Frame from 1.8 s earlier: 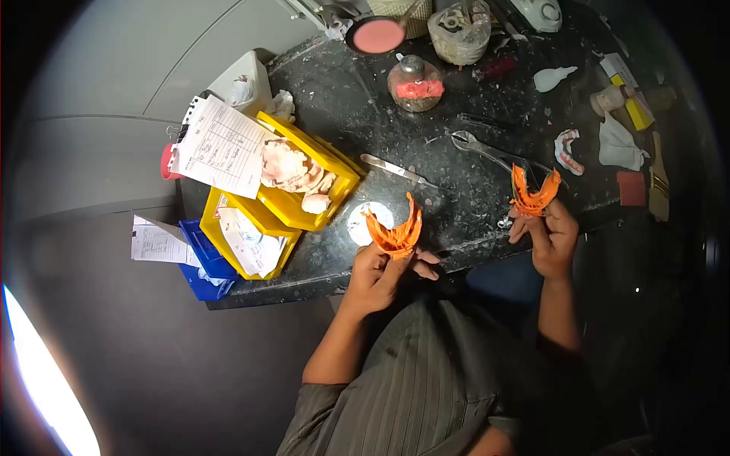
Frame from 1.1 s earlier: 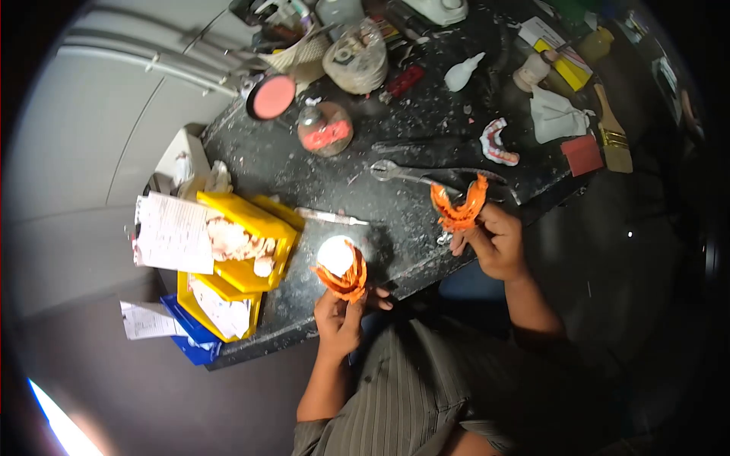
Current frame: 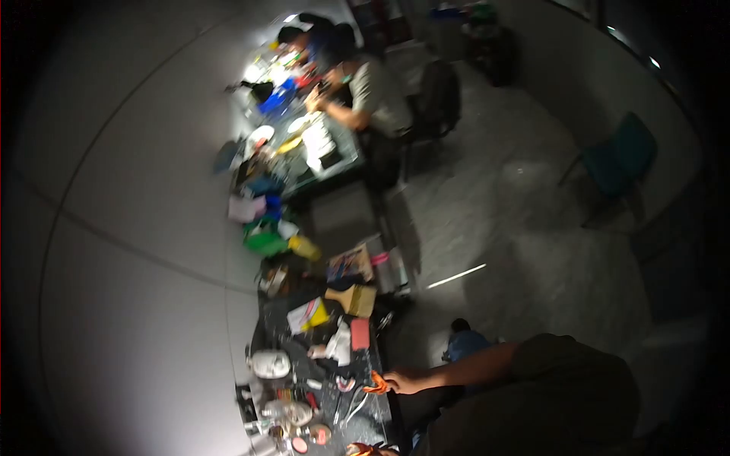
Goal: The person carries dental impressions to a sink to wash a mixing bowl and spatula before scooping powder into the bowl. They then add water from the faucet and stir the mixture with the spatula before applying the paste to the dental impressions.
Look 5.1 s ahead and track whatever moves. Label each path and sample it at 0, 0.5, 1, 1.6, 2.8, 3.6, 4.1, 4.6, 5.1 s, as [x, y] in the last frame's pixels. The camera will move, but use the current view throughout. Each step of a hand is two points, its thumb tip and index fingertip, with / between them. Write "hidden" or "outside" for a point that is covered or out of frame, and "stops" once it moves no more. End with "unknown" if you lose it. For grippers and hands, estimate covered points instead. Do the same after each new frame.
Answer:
orange dental impression tray: [358, 449] [375, 312] [398, 245] [507, 152] [641, 135] [665, 145] [664, 132] [665, 121] [682, 162]
orange dental impression tray: [378, 384] [581, 247] [554, 283] [547, 172] [648, 147] [670, 152] [669, 138] [672, 130] [687, 175]
dark gray door: hidden [684, 256] [684, 256] [684, 256] [684, 256] [684, 256] [699, 249] hidden [678, 328]
left hand: [370, 440]/[361, 440] [382, 314]/[380, 308] [408, 247]/[410, 251] [515, 156]/[517, 162] [643, 141]/[646, 143] [669, 152]/[669, 153] [669, 138]/[668, 137] [671, 129]/[669, 126] [684, 170]/[686, 171]
right hand: [386, 386]/[386, 385] [577, 249]/[575, 252] [547, 285]/[546, 287] [540, 177]/[539, 176] [646, 145]/[646, 149] [685, 176]/[686, 182] [692, 190]/[693, 188] [692, 213]/[696, 216] [680, 275]/[680, 286]

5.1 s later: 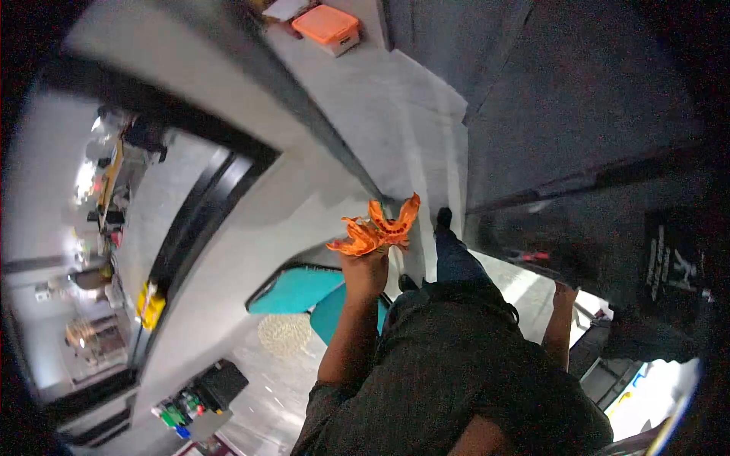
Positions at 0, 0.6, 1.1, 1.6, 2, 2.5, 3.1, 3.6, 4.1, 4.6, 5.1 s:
orange dental impression tray: [358, 241] [438, 41] outside [276, 18] [197, 103] [146, 153] [112, 184] [98, 240] [94, 269] [96, 305] [95, 321]
orange dental impression tray: [395, 225] [466, 40] outside [290, 9] [201, 92] [146, 144] [111, 175] [97, 233] [92, 262] [95, 299] [94, 315]
dark gray door: [593, 217] [610, 180] [611, 184] hidden hidden hidden hidden hidden hidden hidden hidden
left hand: [386, 241]/[387, 234] [446, 35]/[457, 41] outside [287, 14]/[290, 14] [201, 93]/[203, 94] [148, 144]/[148, 145] [112, 176]/[114, 176] [97, 234]/[99, 233] [92, 265]/[94, 264] [95, 301]/[97, 301] [94, 317]/[95, 316]
right hand: [568, 270]/[576, 263] [584, 267]/[587, 271] [576, 200]/[580, 207] [519, 68]/[526, 71] [322, 23]/[325, 20] [219, 93]/[225, 90] [183, 132]/[186, 129] [160, 180]/[161, 179] [132, 206]/[135, 202] [102, 268]/[102, 268] [119, 256]/[121, 254]

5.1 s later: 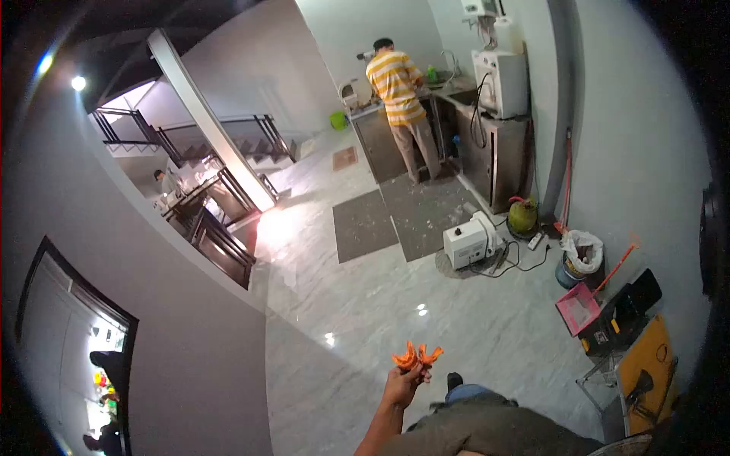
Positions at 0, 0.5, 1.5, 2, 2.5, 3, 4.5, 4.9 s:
orange dental impression tray: [405, 359] [362, 247] [372, 135] [397, 110] [428, 98] stops
orange dental impression tray: [429, 357] [379, 243] [383, 134] [405, 112] [435, 98] stops
left hand: [420, 364]/[424, 362] [372, 249]/[374, 248] [379, 136]/[380, 134] [400, 112]/[400, 112] [431, 99]/[431, 99] stops
right hand: [533, 436]/[533, 437] [469, 228]/[469, 229] [428, 157]/[432, 159] [402, 114]/[404, 117] [436, 101]/[438, 104] [442, 98]/[442, 100] [447, 110]/[448, 103] [447, 111]/[447, 103]

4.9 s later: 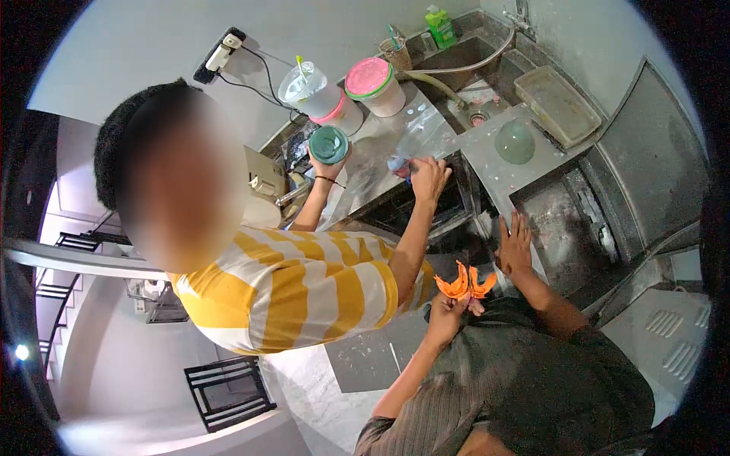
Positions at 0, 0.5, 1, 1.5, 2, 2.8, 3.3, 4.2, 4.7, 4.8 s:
orange dental impression tray: [454, 285] [455, 284] [458, 277] [463, 269] [464, 267] [463, 265] [462, 266] stops
orange dental impression tray: [481, 285] [482, 286] [486, 278] [491, 271] stops
left hand: [468, 293]/[475, 296] [470, 292]/[476, 296] [473, 285]/[478, 287] [478, 278]/[484, 280] stops

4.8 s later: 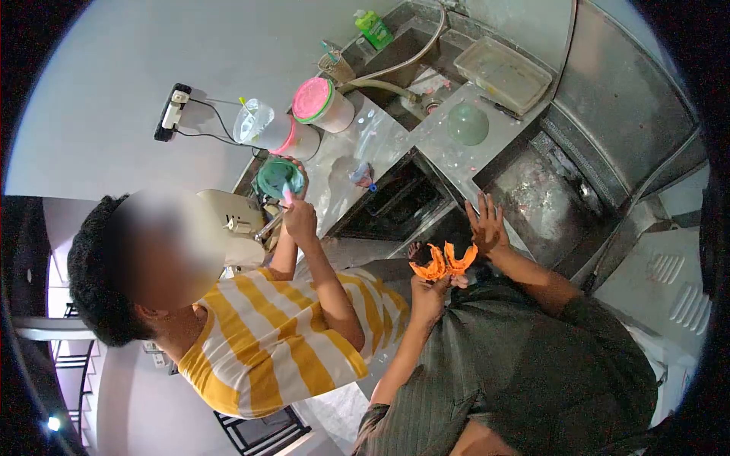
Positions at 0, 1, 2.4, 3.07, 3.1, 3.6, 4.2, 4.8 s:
orange dental impression tray: [431, 268] [421, 263] [389, 273] stops
orange dental impression tray: [460, 262] [448, 253] [402, 255] stops
left hand: [448, 272]/[454, 268] [440, 266]/[444, 262] [402, 265]/[401, 258] [404, 269]/[405, 261] stops

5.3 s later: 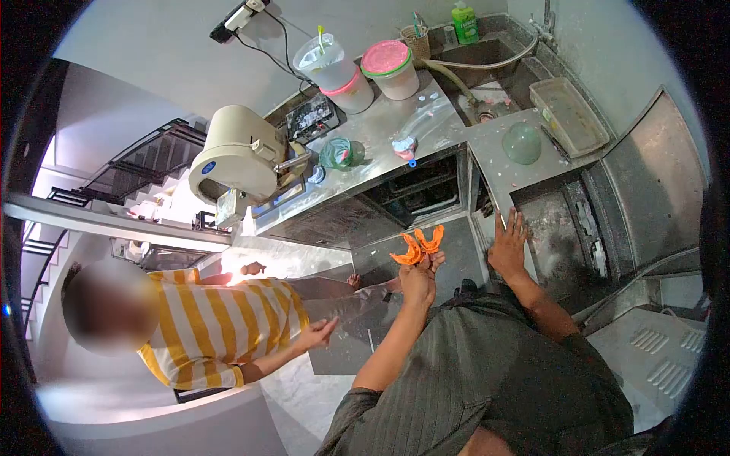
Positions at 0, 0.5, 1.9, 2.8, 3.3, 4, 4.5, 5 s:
orange dental impression tray: [408, 254] [408, 255] [403, 257] [405, 256] [373, 242] [349, 192] [350, 186] [347, 185]
orange dental impression tray: [430, 242] [431, 243] [428, 245] [428, 245] [392, 231] [366, 184] stops
green mixing bowl with pink spatula: [338, 154] [338, 154] [338, 154] [338, 154] [338, 154] [339, 154] [358, 139] [358, 144]
left hand: [426, 253]/[425, 244] [427, 255]/[426, 245] [424, 257]/[424, 249] [423, 256]/[423, 247] [389, 240]/[389, 234] [359, 189]/[363, 188] stops
right hand: [494, 246]/[502, 210] [494, 245]/[503, 210] [493, 248]/[502, 225] [496, 245]/[503, 227] [495, 243]/[502, 222] [350, 147]/[361, 145] [366, 136]/[372, 141] [454, 81]/[451, 82]

